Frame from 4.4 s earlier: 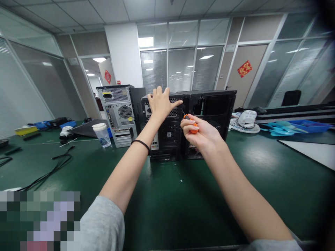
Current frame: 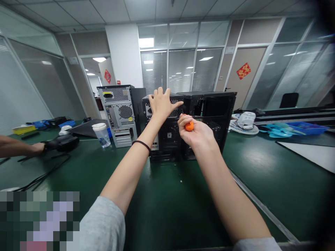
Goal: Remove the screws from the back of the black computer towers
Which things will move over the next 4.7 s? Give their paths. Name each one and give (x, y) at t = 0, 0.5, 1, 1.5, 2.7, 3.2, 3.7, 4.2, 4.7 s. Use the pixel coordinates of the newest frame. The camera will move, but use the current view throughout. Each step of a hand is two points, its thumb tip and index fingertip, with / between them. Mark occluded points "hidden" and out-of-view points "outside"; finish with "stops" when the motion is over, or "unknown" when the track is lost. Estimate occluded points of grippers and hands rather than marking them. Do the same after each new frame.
orange and black screwdriver: (189, 125) (190, 125) (188, 124) (188, 128) (190, 121) (191, 124) (191, 125) (186, 130) (194, 165)
left hand: (182, 102)/(170, 93) (182, 102)/(170, 93) (183, 101)/(170, 92) (182, 102)/(170, 93) (182, 103)/(170, 93) (182, 103)/(171, 92) (182, 103)/(170, 93) (182, 102)/(170, 93) (172, 141)/(170, 137)
right hand: (184, 120)/(186, 112) (185, 121)/(189, 113) (182, 119)/(186, 110) (182, 120)/(188, 121) (187, 116)/(196, 119) (189, 115)/(199, 120) (189, 114)/(197, 119) (184, 123)/(184, 126) (193, 164)/(189, 164)

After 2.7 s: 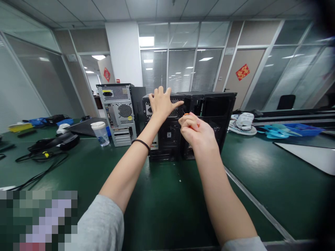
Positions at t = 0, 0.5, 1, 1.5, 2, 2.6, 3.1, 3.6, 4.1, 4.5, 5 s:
orange and black screwdriver: (191, 121) (192, 123) (192, 124) (186, 129) (194, 164) (192, 173) (196, 166) (195, 168) (194, 168) (191, 168) (188, 172)
left hand: (183, 102)/(171, 92) (183, 102)/(172, 92) (183, 102)/(171, 93) (182, 102)/(171, 92) (172, 140)/(170, 136) (181, 183)/(180, 184) (172, 168)/(171, 165) (168, 157)/(165, 155) (169, 159)/(166, 157) stops
right hand: (187, 116)/(197, 119) (190, 115)/(199, 120) (190, 114)/(198, 119) (184, 122)/(185, 125) (193, 163)/(189, 163) (190, 176)/(189, 173) (195, 169)/(192, 165) (195, 170)/(192, 165) (195, 170)/(191, 166) (193, 172)/(188, 166) (187, 175)/(186, 171)

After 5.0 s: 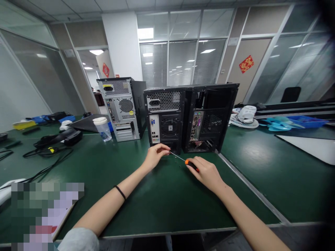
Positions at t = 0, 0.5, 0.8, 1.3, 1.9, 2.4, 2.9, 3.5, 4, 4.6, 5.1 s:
orange and black screwdriver: (189, 163) (195, 159) (197, 163) (193, 169) (190, 169) (190, 169) (194, 149) (187, 142) stops
left hand: (169, 152)/(169, 150) (162, 138)/(162, 135) (170, 138)/(166, 124) (173, 143)/(185, 142) (173, 142)/(185, 143) (160, 132)/(164, 125) (151, 123)/(146, 117) (154, 127)/(146, 118) stops
right hand: (189, 165)/(187, 162) (192, 160)/(193, 160) (193, 160)/(196, 162) (190, 167)/(193, 167) (186, 166)/(190, 168) (186, 166)/(189, 167) (190, 148)/(192, 149) (180, 146)/(185, 144) (179, 143)/(186, 145) (181, 144)/(184, 147) (181, 143)/(183, 146)

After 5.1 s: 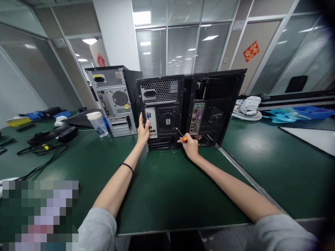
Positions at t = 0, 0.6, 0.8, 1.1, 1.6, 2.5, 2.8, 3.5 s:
left hand: (148, 120)/(142, 112) (167, 139)/(172, 132) (170, 144)/(182, 141) (169, 142)/(182, 140) (169, 140)/(182, 138) (171, 147)/(171, 140) (173, 149)/(173, 142) (175, 146)/(177, 143)

